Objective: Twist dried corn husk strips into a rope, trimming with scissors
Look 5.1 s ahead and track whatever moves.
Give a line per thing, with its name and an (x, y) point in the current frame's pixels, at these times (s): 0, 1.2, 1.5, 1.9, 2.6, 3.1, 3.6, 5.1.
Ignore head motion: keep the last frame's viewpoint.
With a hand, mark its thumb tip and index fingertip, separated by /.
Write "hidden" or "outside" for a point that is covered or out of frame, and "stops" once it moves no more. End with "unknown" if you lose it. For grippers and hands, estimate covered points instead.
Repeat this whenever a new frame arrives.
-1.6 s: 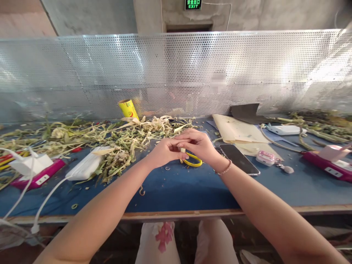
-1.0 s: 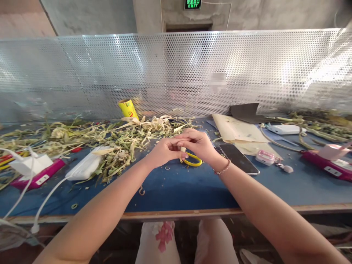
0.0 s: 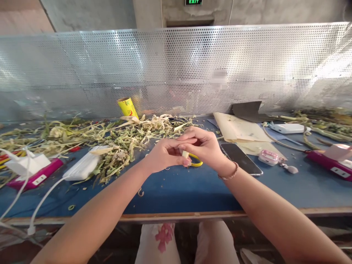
left hand: (192, 165)/(198, 142) (192, 166)/(194, 157) (192, 166)/(193, 158) (192, 164)/(197, 147) (191, 165)/(194, 154) (191, 166)/(191, 159) (191, 166)/(191, 160) (191, 164)/(196, 140)

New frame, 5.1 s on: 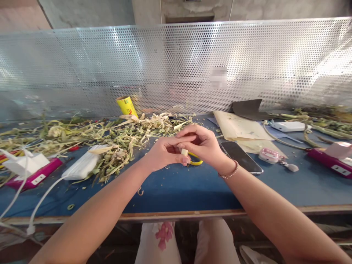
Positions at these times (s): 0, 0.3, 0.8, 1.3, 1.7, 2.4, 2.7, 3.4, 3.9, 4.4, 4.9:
folded pale corn husk strip: (184, 152) (185, 152) (185, 153) (185, 153) (185, 153) (185, 153) (185, 153) (185, 153) (179, 144) (174, 139) (173, 141)
left hand: (190, 163)/(196, 138) (192, 164)/(197, 143) (191, 164)/(192, 157) (192, 164)/(190, 158) (192, 164)/(190, 158) (192, 164)/(190, 159) (192, 164)/(192, 158) (192, 164)/(192, 157) (185, 151)/(187, 129) (179, 144)/(172, 125) (177, 144)/(173, 125)
right hand: (179, 145)/(177, 138) (179, 145)/(178, 140) (179, 144)/(178, 142) (179, 145)/(179, 143) (179, 145)/(180, 143) (179, 145)/(179, 143) (179, 145)/(179, 143) (179, 145)/(180, 143) (185, 136)/(181, 124) (176, 144)/(174, 138) (175, 143)/(174, 142)

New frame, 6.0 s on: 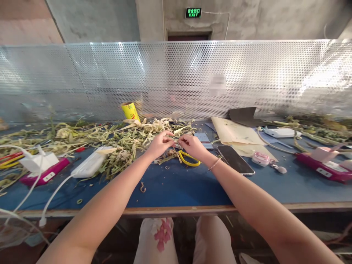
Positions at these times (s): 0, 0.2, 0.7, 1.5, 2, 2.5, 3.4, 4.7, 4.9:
left hand: (176, 141)/(173, 136) (176, 140)/(172, 137) (177, 144)/(173, 137) (178, 149)/(174, 136) (174, 156)/(175, 143) (178, 141)/(169, 126) (179, 142)/(168, 129) (178, 140)/(169, 134) (179, 143)/(171, 135)
right hand: (180, 142)/(179, 145) (179, 141)/(179, 144) (177, 143)/(179, 149) (181, 140)/(186, 146) (184, 137)/(188, 143) (186, 132)/(189, 142) (181, 137)/(188, 144) (179, 139)/(183, 147) (179, 142)/(182, 148)

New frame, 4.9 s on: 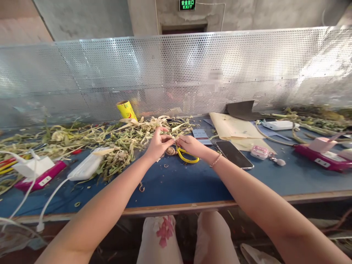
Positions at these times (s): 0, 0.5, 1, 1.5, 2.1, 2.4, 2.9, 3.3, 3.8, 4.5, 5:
left hand: (176, 140)/(167, 133) (177, 139)/(165, 132) (175, 137)/(165, 132) (172, 135)/(162, 130) (174, 136)/(170, 134) (174, 136)/(169, 134) (176, 138)/(170, 134) (177, 140)/(172, 135) (177, 143)/(174, 138) (174, 138)/(170, 129) (175, 140)/(171, 130)
right hand: (175, 139)/(179, 146) (175, 141)/(181, 147) (174, 142)/(178, 147) (174, 139)/(177, 142) (175, 138)/(173, 139) (175, 144)/(171, 139) (174, 143)/(173, 139) (174, 141)/(178, 143) (176, 144)/(178, 148) (175, 136)/(181, 143) (174, 136)/(179, 142)

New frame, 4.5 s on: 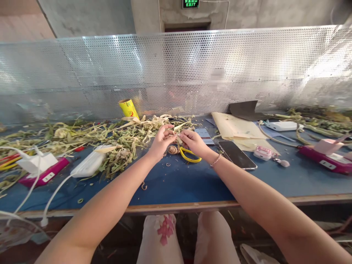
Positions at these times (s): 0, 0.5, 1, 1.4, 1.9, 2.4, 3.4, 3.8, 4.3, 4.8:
folded pale corn husk strip: (178, 137) (177, 137) (176, 141) (176, 138) (172, 136) (174, 137) (155, 126) stops
small ball of twine: (173, 150) (173, 150) (173, 150) (173, 150) (173, 150) (173, 150) (176, 154) (180, 156) stops
left hand: (177, 136)/(174, 128) (178, 138)/(174, 129) (177, 145)/(175, 131) (178, 138)/(174, 131) (175, 133)/(170, 131) (177, 138)/(173, 132) (158, 125)/(149, 123) (160, 125)/(150, 124) (156, 125)/(146, 124) (158, 126)/(149, 124)
right hand: (179, 135)/(184, 142) (178, 135)/(182, 141) (176, 140)/(180, 147) (177, 138)/(182, 144) (176, 138)/(181, 144) (177, 138)/(181, 143) (172, 157)/(173, 160) (174, 146)/(179, 153) (168, 143)/(163, 142) (174, 135)/(172, 134)

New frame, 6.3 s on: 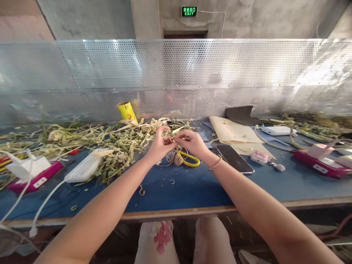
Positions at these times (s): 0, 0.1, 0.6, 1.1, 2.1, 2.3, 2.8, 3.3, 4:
left hand: (178, 144)/(170, 131) (178, 143)/(169, 131) (178, 141)/(167, 131) (179, 142)/(171, 133) (178, 142)/(172, 132) (178, 142)/(173, 130) (176, 139)/(170, 131) stops

